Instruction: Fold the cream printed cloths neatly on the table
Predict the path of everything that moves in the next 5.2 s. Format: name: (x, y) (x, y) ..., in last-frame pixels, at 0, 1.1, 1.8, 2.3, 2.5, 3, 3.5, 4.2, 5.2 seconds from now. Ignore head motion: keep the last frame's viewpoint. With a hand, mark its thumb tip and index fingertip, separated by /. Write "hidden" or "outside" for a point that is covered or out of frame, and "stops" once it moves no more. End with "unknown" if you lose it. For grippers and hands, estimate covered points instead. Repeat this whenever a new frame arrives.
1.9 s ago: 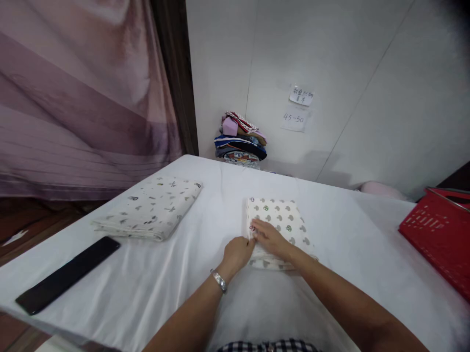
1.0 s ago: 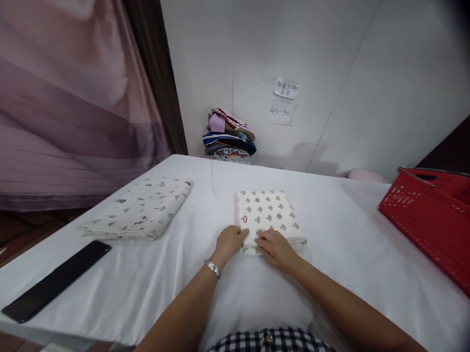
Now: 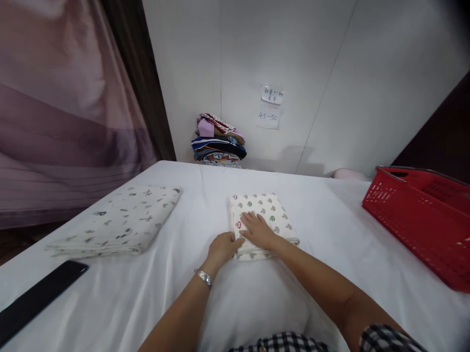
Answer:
cream cloth with mushroom print: (259, 223) (264, 224) (269, 224) (270, 223) (269, 222) (270, 239) stops
left hand: (242, 240)/(235, 248) (261, 253)/(254, 258) (254, 250)/(251, 252) (231, 216)/(233, 200) (231, 211)/(238, 202) (231, 270)/(238, 259) (260, 244)/(254, 227) (264, 236)/(260, 222) (264, 235)/(260, 222)
right hand: (240, 231)/(238, 221) (282, 217)/(281, 206) (261, 269)/(257, 244) (263, 264)/(256, 246) (263, 265)/(257, 248) (318, 273)/(304, 268) (281, 256)/(283, 237) (293, 221)/(296, 224) (292, 219)/(297, 217)

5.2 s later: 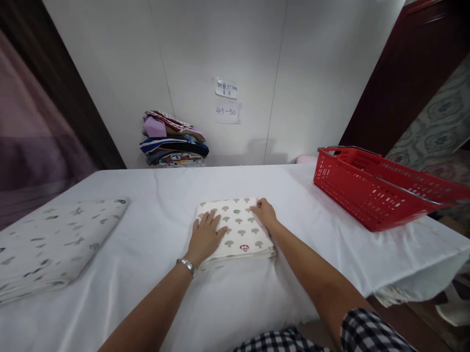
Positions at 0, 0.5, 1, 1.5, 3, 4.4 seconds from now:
left hand: (224, 228)/(221, 217) (224, 228)/(221, 217) (225, 228)/(222, 217) (225, 228)/(223, 218) (222, 241)/(221, 231) (214, 252)/(221, 246)
right hand: (252, 207)/(257, 205) (252, 210)/(256, 212) (257, 211)/(260, 215) (258, 217)/(261, 222) (259, 223)/(261, 228) (260, 233)/(261, 233)

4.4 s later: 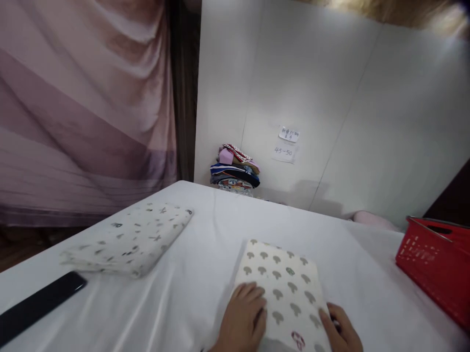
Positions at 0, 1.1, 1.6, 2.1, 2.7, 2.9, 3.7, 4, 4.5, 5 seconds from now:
cream cloth with mushroom print: (281, 296) (285, 289) (284, 288) (282, 305) (276, 299) (276, 298) (280, 300) (277, 298) (278, 303) (284, 308)
left hand: (259, 310)/(266, 306) (264, 306)/(265, 299) (268, 328)/(265, 297) outside/(259, 332) (263, 291)/(258, 272) (264, 290)/(258, 272) (267, 272)/(259, 253) (267, 272)/(259, 252) (260, 314)/(256, 289) outside/(270, 336)
right hand: (316, 312)/(314, 311) (321, 305)/(324, 315) (321, 304)/(323, 313) (321, 303)/(323, 310) (310, 269)/(308, 276) (307, 265)/(308, 272) unknown

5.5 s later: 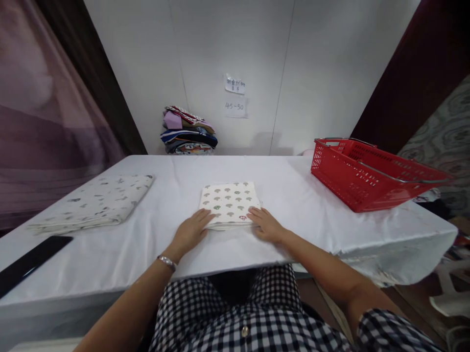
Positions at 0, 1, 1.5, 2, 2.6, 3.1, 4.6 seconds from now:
left hand: (204, 227)/(213, 214) (252, 229)/(251, 219) (253, 218)/(248, 218) (246, 215)/(247, 220) (245, 214)/(246, 220) (254, 207)/(249, 211) (252, 206)/(251, 210)
right hand: (255, 232)/(245, 216) (258, 191)/(255, 184) (258, 190)/(253, 188) (261, 194)/(258, 190) (253, 201)/(257, 204) (253, 203)/(256, 205) (253, 202)/(256, 207)

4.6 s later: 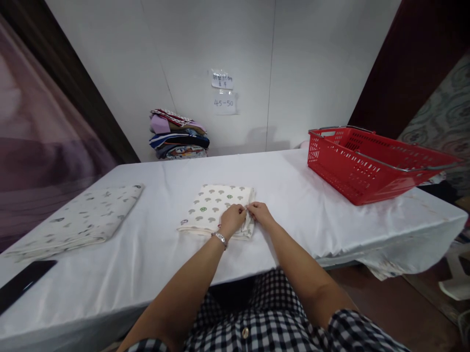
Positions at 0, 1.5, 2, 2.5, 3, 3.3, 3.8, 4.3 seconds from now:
cream cloth with mushroom print: (221, 208) (210, 196) (209, 201) stops
left hand: (245, 210)/(244, 214) (215, 218)/(216, 208) (198, 228)/(204, 217) (206, 219)/(209, 215) (205, 218)/(209, 216) (204, 217)/(208, 218) (204, 217)/(208, 217) (209, 220)/(213, 218)
right hand: (246, 206)/(249, 211) (243, 200)/(241, 189) (243, 215)/(235, 209) (223, 215)/(220, 215) stops

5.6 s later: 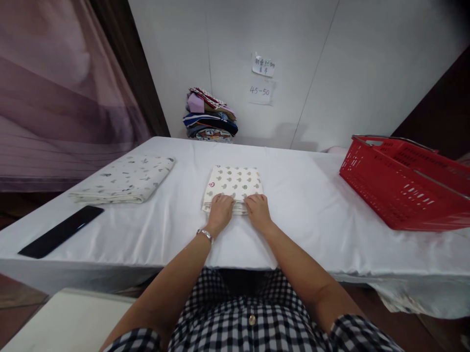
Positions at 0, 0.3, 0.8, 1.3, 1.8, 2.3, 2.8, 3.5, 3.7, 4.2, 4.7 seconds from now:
left hand: (233, 202)/(236, 205) (234, 205)/(236, 200) (227, 204)/(231, 204) (234, 207)/(235, 206) (233, 205)/(235, 207) (233, 204)/(235, 205) (229, 205)/(232, 200) (219, 208)/(226, 205) (219, 209)/(226, 205) (221, 211)/(226, 206) (228, 211)/(229, 205)

